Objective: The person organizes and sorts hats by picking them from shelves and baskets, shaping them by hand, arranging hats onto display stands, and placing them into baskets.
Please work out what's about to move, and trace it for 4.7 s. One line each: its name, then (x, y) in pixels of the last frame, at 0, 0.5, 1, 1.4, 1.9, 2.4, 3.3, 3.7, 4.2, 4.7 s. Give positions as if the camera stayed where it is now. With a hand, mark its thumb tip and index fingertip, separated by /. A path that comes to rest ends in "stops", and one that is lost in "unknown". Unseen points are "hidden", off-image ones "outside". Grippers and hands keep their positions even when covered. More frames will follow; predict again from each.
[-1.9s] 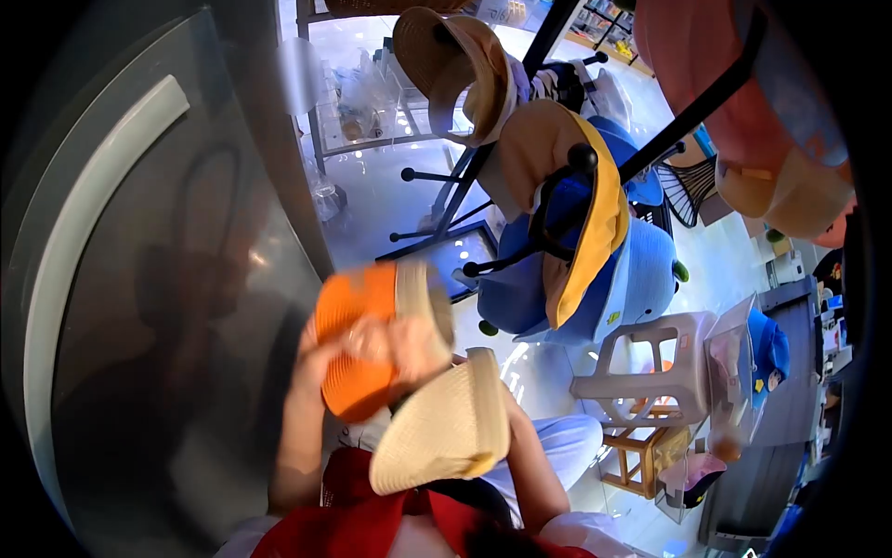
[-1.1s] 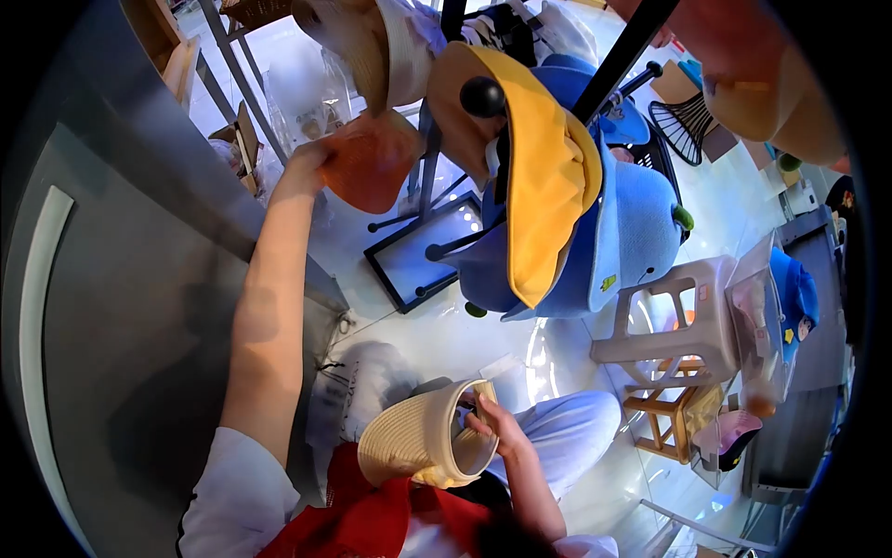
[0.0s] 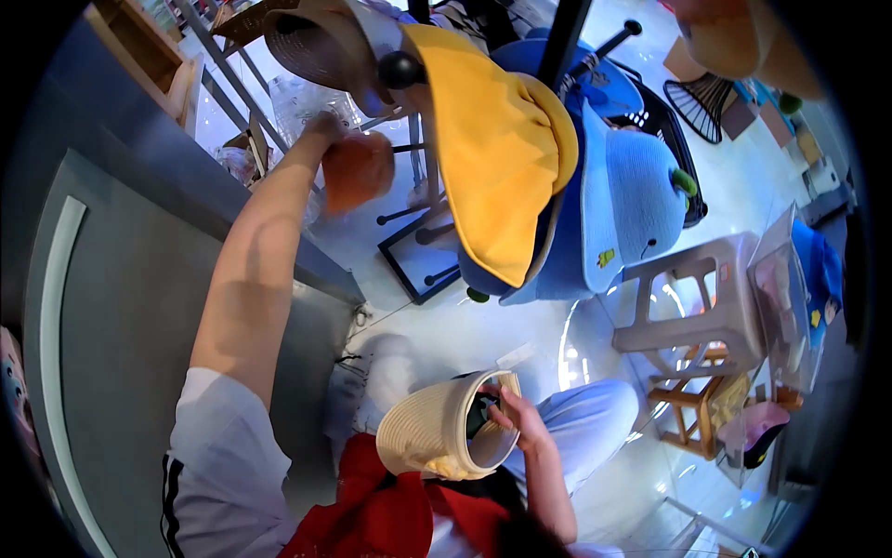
orange sun visor with bow: (358, 169) (409, 165) (396, 158) stops
cream straw visor with yellow bow: (443, 427) (442, 421) (409, 391) (352, 384) (257, 294) (356, 155) (398, 138) (376, 139) (327, 205) (352, 201)
dark green baseball cap: (479, 414) (454, 399) (424, 380) (397, 362) (355, 312) (406, 228) (431, 253) (417, 242) (376, 278) (387, 291)
left hand: (342, 134)/(334, 127) (364, 136)/(363, 140) (365, 199)/(362, 188) (312, 337)/(327, 326) (254, 200)/(263, 177) (335, 132)/(348, 121) (367, 153)/(369, 147) (374, 171)/(363, 164) (358, 206)/(365, 204) (347, 206)/(345, 198)
right hand: (504, 386)/(479, 390) (500, 378)/(481, 385) (470, 344)/(447, 358) (420, 331)/(418, 309) (351, 274)/(351, 248) (405, 168)/(415, 165) (426, 172)/(433, 161) (411, 161)/(417, 151) (363, 220)/(373, 215) (389, 231)/(393, 230)

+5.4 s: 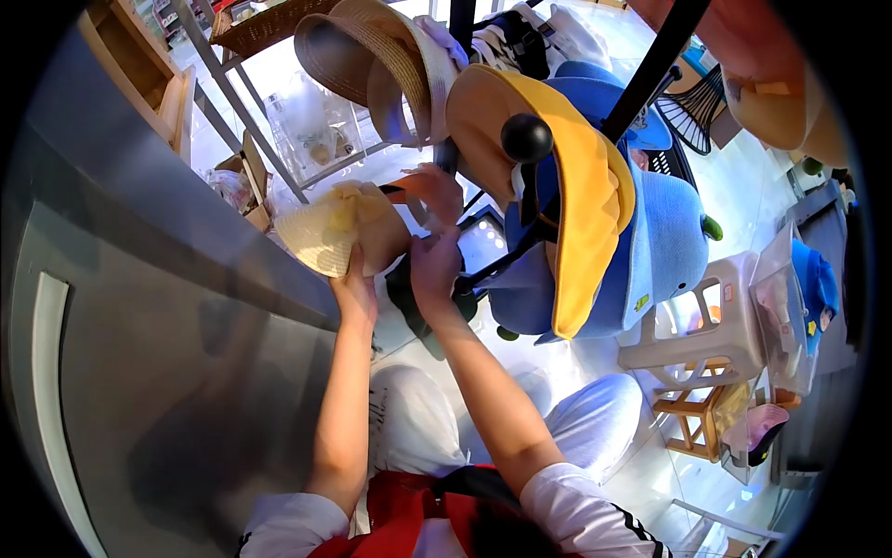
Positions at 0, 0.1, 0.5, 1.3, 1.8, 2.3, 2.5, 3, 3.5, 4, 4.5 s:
cream straw visor with yellow bow: (343, 229) (343, 228) (343, 225) (384, 210) stops
dark green baseball cap: (414, 296) (414, 291) (411, 278) (445, 278) (494, 419) (429, 442) (463, 505) (477, 376) (464, 367) (467, 341) (470, 454)
left hand: (358, 247)/(348, 232) (360, 250)/(350, 234) (366, 257)/(357, 246) (408, 251)/(415, 241) (414, 409)/(425, 388) (338, 395)/(360, 376) (360, 424)/(373, 392) (423, 274)/(431, 259) (449, 250)/(450, 246) (459, 246)/(460, 244) (394, 382)/(401, 362)
right hand: (419, 237)/(435, 232) (425, 230)/(444, 226) (437, 203)/(439, 218) (404, 257)/(405, 264) (513, 278)/(501, 272) (516, 367)/(488, 354) (479, 406)/(466, 375) (484, 355)/(488, 331) (478, 324)/(473, 316) (487, 299)/(483, 298) (484, 343)/(467, 344)

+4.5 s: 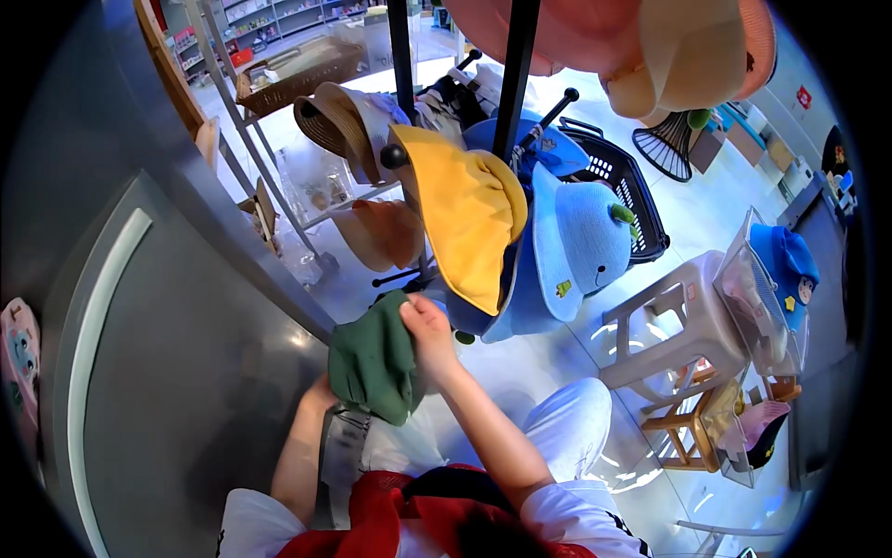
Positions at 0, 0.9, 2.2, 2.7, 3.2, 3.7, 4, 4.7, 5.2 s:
dark green baseball cap: (375, 360) (362, 261) (406, 266) (398, 246) stops
left hand: (361, 368)/(369, 355) (359, 277)/(374, 270) (396, 292)/(379, 269) (388, 297)/(405, 293) (462, 374)/(477, 377) (423, 132)/(401, 154) (401, 133)/(375, 153) (380, 133)/(358, 155) (342, 129)/(325, 147)
right hand: (406, 304)/(395, 307) (419, 185)/(430, 158) (439, 297)/(439, 289) (440, 325)/(439, 319) (571, 382)/(557, 378) (576, 111)/(567, 93) (533, 111)/(537, 109) (500, 103)/(501, 104) (488, 102)/(490, 102)

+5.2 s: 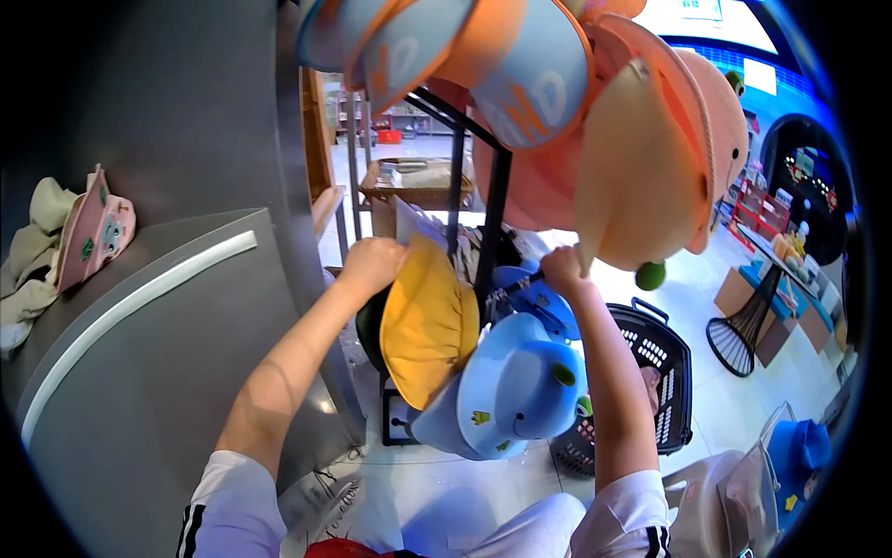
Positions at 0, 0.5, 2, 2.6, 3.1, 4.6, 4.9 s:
pink cartoon bucket hat: (98, 232) (98, 232) (139, 254) (88, 261) (97, 262) stops
right hand: (546, 267)/(549, 267) (537, 276)/(538, 273) (139, 169)/(129, 179) (31, 250)/(36, 215) unknown

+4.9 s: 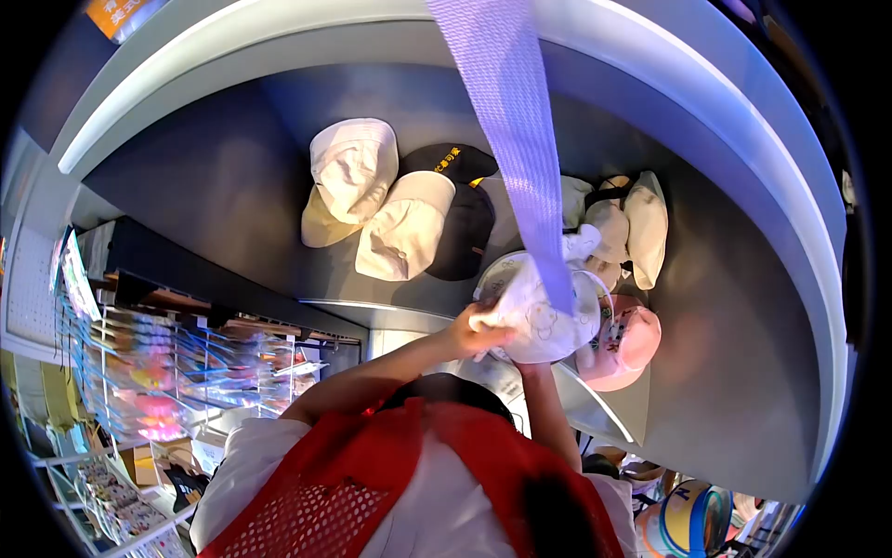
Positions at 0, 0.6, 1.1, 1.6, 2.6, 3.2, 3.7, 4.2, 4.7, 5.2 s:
cream frilly hat with ears: (544, 304) (543, 254) stops
white floral hat with tan bow: (499, 282) (529, 318) (540, 316) stops
off-white cap with black drawstring: (406, 226) (402, 234) (377, 297) (415, 286) (484, 488) (453, 465) (442, 492) (505, 545) outside outside
left hand: (507, 332)/(513, 323) (391, 262)/(392, 249) (317, 285)/(348, 269) (345, 312)/(377, 277) (478, 471)/(484, 456) (469, 432)/(467, 428) (468, 486)/(473, 478) (488, 528)/(498, 524) outside outside
right hand: (539, 315)/(520, 296) (492, 284)/(511, 274) (457, 264)/(439, 257) (494, 302)/(474, 290) (520, 493)/(512, 470) (489, 445)/(498, 431) (484, 492)/(492, 492) (495, 531)/(495, 540) outside outside

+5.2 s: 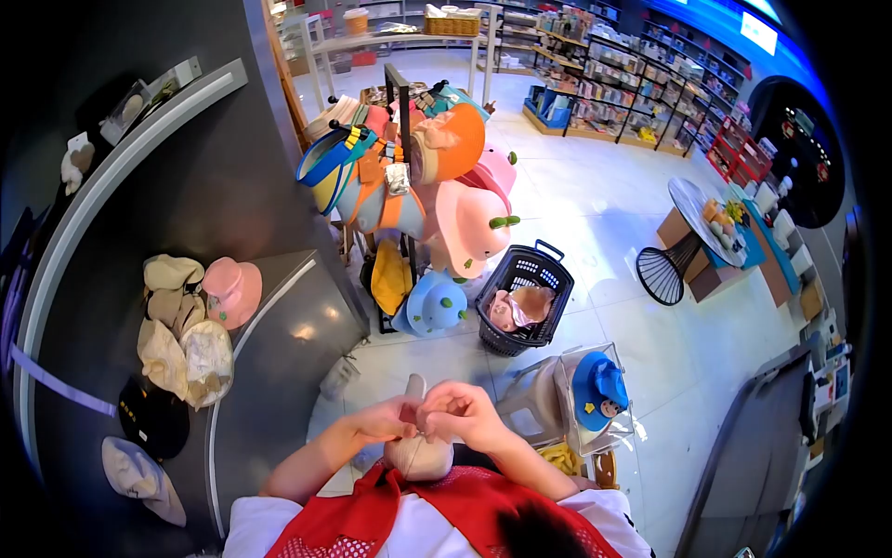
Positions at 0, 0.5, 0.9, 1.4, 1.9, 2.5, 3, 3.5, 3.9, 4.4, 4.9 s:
off-white cap with black drawstring: (420, 449) (406, 414) (306, 316) (284, 246) (341, 287) (341, 292) (343, 295) (361, 313) (365, 320) (361, 318) (362, 289)
left hand: (411, 433)/(433, 424) (401, 387)/(402, 380) (304, 263)/(306, 263) (293, 210)/(294, 211) (364, 251)/(362, 253) (368, 254)/(368, 258) (380, 262)/(377, 256) (353, 296)/(359, 306) (362, 315)/(368, 319) (361, 300)/(371, 303) (355, 260)/(354, 255)
right hand: (429, 416)/(424, 406) (408, 367)/(404, 355) (321, 300)/(324, 273) (296, 270)/(296, 274) (354, 278)/(348, 281) (355, 288)/(349, 289) (359, 293)/(352, 294) (376, 297)/(368, 297) (369, 295)/(360, 295) (378, 294)/(367, 296) (374, 299)/(370, 302)

